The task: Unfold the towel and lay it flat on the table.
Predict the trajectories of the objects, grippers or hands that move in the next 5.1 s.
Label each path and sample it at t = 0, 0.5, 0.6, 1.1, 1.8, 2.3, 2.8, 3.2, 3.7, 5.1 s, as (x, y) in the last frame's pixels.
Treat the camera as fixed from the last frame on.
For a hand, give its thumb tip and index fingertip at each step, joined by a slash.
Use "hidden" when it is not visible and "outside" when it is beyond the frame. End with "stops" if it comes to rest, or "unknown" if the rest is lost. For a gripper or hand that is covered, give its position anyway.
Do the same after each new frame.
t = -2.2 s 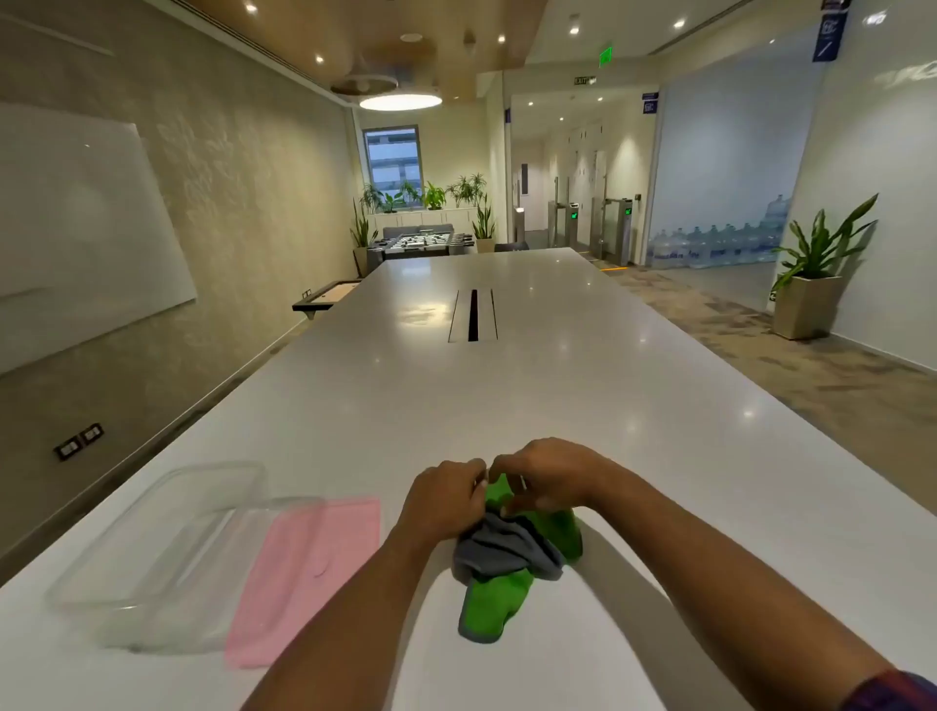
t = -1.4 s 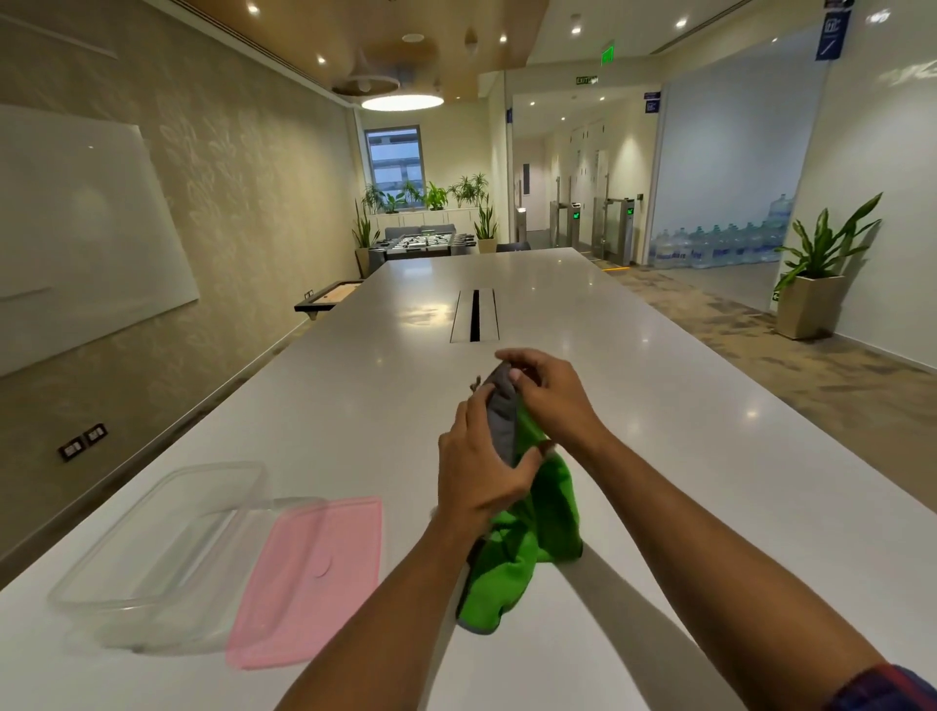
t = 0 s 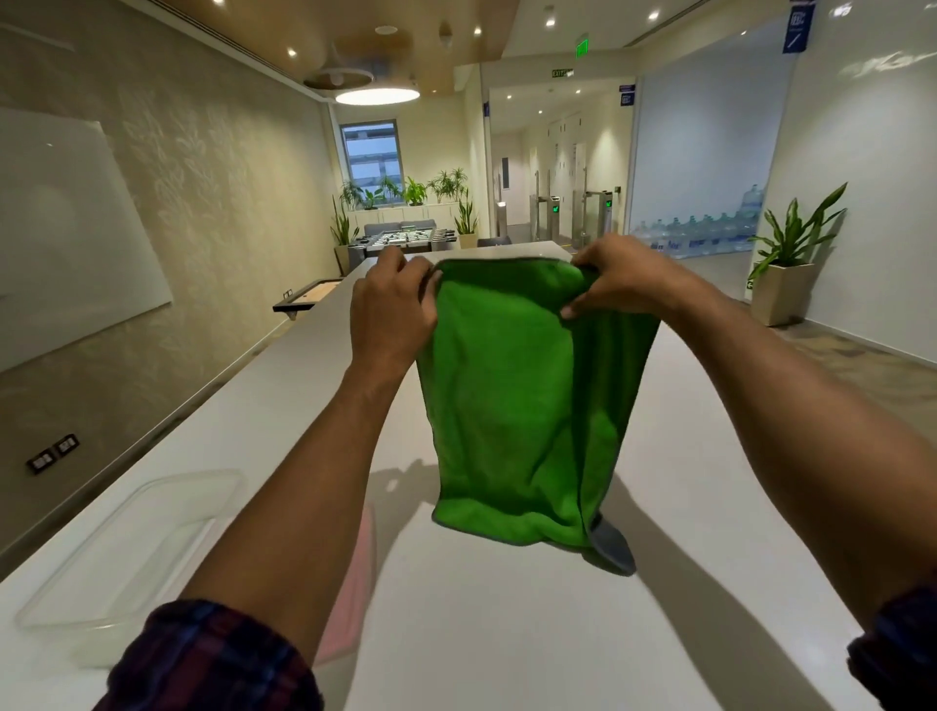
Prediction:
green and grey towel: (527, 399) (504, 365) (506, 328) (491, 464) (494, 522) (514, 526) (506, 523) (505, 525) (493, 518) (501, 493)
left hand: (432, 270)/(425, 264) (409, 289)/(420, 306) (408, 293)/(419, 304) (472, 368)/(478, 400) (465, 482)/(449, 471) (447, 472)/(441, 456) (442, 446)/(434, 456) (462, 447)/(471, 453) (471, 417)/(457, 430) (416, 433)/(412, 409)
right hand: (560, 314)/(562, 288) (580, 284)/(571, 276) (578, 259)/(576, 240) (471, 434)/(466, 416) (537, 484)/(545, 473) (555, 474)/(565, 459) (567, 446)/(571, 447) (527, 472)/(526, 466) (490, 453)/(478, 435) (572, 404)/(569, 387)

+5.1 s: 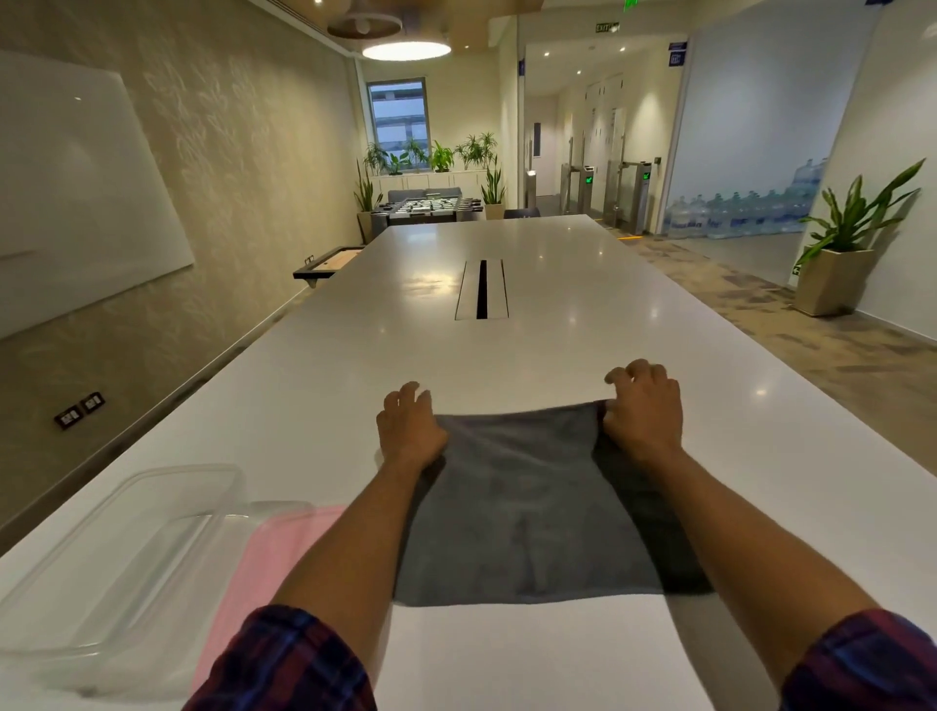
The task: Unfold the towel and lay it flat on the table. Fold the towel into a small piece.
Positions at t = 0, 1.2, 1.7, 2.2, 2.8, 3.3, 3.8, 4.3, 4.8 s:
green and grey towel: (527, 506) (538, 505) (546, 506) (485, 509) (472, 511) (467, 482) (468, 511) (481, 502) (542, 497)
left hand: (434, 431)/(431, 403) (464, 467)/(435, 439) (467, 466)/(447, 438) (442, 401)/(446, 418) (422, 439)/(430, 427) (407, 449)/(413, 430) (408, 449)/(402, 424) (454, 458)/(430, 437) (499, 465)/(474, 437)
right hand: (616, 408)/(612, 389) (648, 461)/(658, 474) (636, 449)/(662, 463) (473, 395)/(475, 394) (448, 520)/(479, 497) (412, 574)/(412, 558) (445, 472)/(436, 467) (497, 465)/(515, 437) (575, 467)/(588, 441)

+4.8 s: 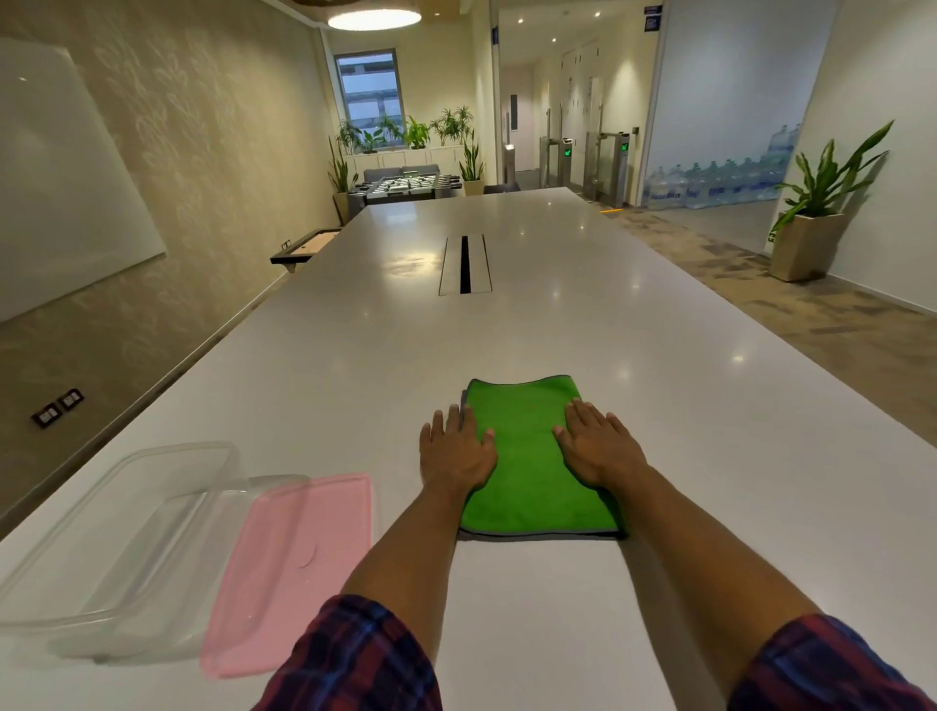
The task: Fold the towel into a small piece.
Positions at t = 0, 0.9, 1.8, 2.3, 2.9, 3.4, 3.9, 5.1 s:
green and grey towel: (530, 457) (525, 451) (523, 441) (531, 460) (527, 454) (520, 450) (523, 457) (511, 450)
left hand: (488, 430)/(463, 405) (508, 449)/(500, 457) (477, 429)/(483, 425) (478, 424)/(482, 443) (470, 427)/(460, 430) (455, 414)/(447, 421) (497, 423)/(501, 422) (461, 462)/(463, 449)
right hand: (561, 427)/(572, 403) (552, 514)/(544, 493) (550, 443)/(546, 423) (567, 426)/(561, 432) (582, 430)/(587, 432) (570, 410)/(574, 416) (536, 423)/(528, 382) (551, 421)/(572, 407)

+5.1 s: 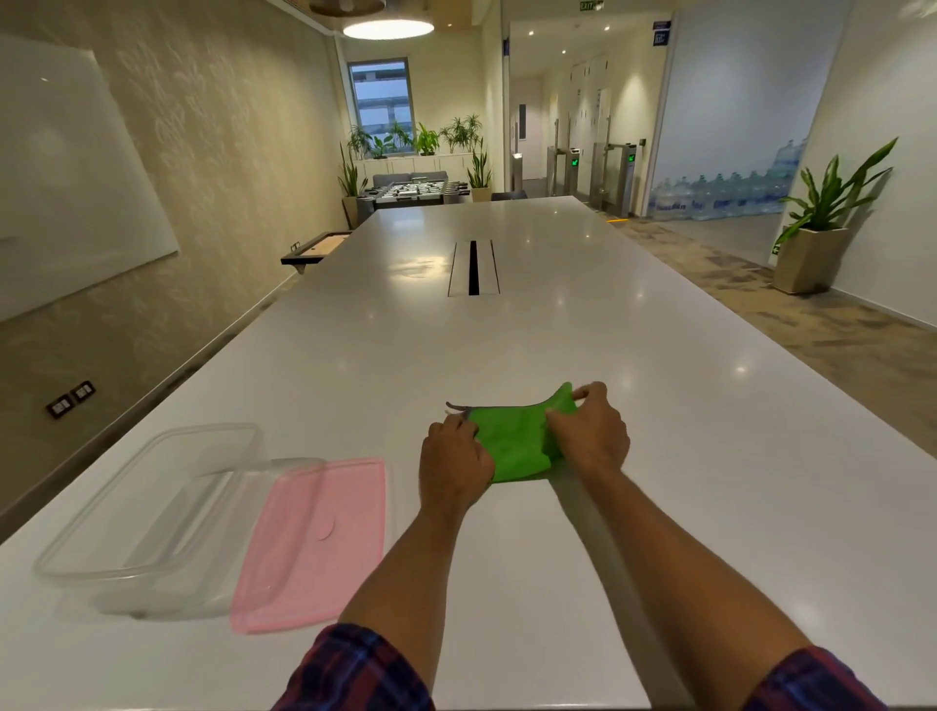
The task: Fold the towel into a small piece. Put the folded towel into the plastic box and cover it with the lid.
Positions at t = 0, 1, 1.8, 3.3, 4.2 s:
green and grey towel: (517, 438) (484, 420) (492, 437) (168, 456) (175, 497)
left hand: (470, 449)/(472, 438) (452, 418)/(457, 397) (481, 431)/(470, 407) (197, 400)/(190, 412) (234, 462)/(231, 465)
right hand: (556, 412)/(576, 400) (461, 482)/(453, 463) (501, 426)/(520, 438) (210, 444)/(203, 433) (228, 467)/(252, 464)

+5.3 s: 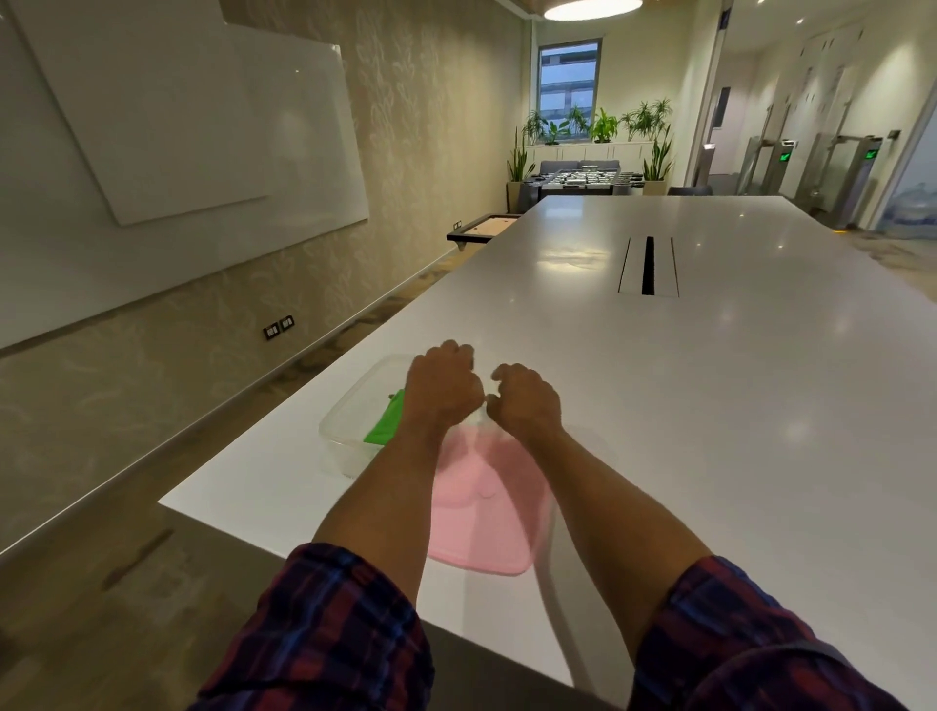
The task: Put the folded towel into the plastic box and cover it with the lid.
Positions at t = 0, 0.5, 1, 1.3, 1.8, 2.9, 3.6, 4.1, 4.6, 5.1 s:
clear plastic box: (369, 418) (369, 418) (369, 418) (369, 418) (369, 418) (369, 418) (369, 418) (425, 437) (426, 432) (448, 429)
pink plastic lid: (483, 498) (510, 504) (531, 452) (520, 363) (447, 370) (429, 378) (421, 385) (421, 386) (419, 386) (434, 394)
left hand: (465, 379)/(463, 369) (520, 445)/(508, 436) (538, 353)/(520, 352) (492, 299)/(469, 296) (413, 354)/(397, 370) (391, 375)/(365, 371) (366, 387)/(350, 397) (370, 389)/(361, 396) (364, 389)/(364, 402) (383, 366)/(369, 388)
right hand: (490, 396)/(495, 378) (551, 447)/(548, 443) (563, 365)/(562, 362) (538, 332)/(537, 329) (462, 418)/(436, 397) (447, 440)/(436, 405) (440, 440)/(417, 413) (445, 457)/(427, 414) (444, 444)/(428, 420) (493, 363)/(507, 387)

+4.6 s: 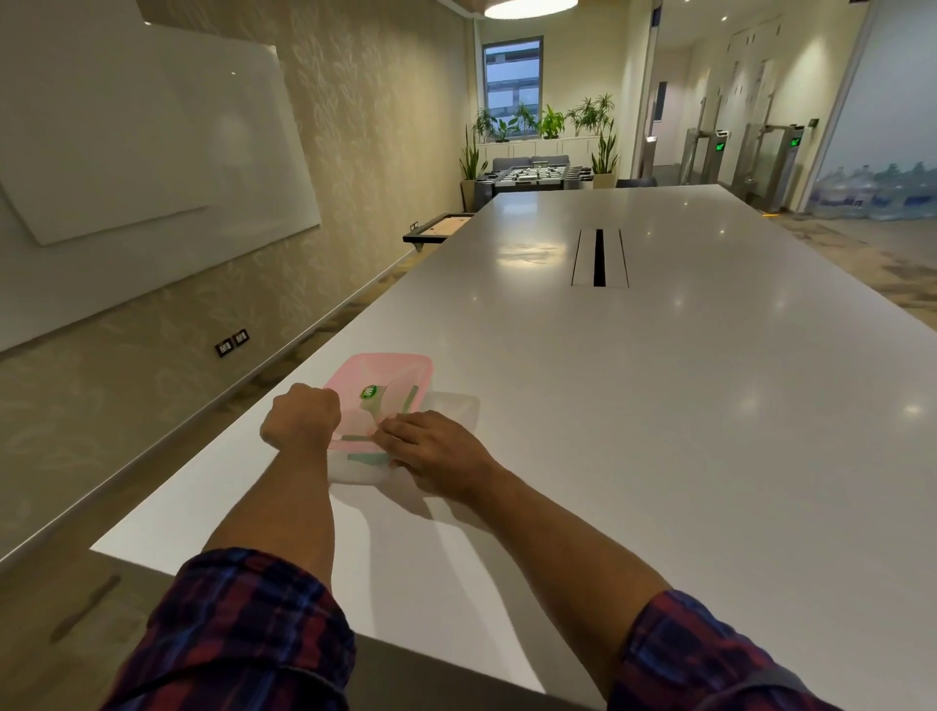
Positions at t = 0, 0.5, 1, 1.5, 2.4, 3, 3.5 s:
clear plastic box: (362, 452) (387, 433) (386, 412) (408, 417) (509, 334) (512, 317) (522, 326)
pink plastic lid: (367, 397) (385, 405) (385, 407) (386, 404) (495, 331) stops
left hand: (313, 404)/(314, 418) (332, 379)/(320, 403) (331, 393)/(330, 411) (327, 390)/(317, 412) (449, 359)/(447, 348) (458, 357)/(454, 341) (467, 365)/(456, 344)
right hand: (400, 455)/(380, 432) (445, 366)/(462, 390) (446, 366)/(452, 394) (404, 419)/(424, 437) (517, 348)/(536, 342) (526, 365)/(516, 350) (534, 371)/(519, 338)

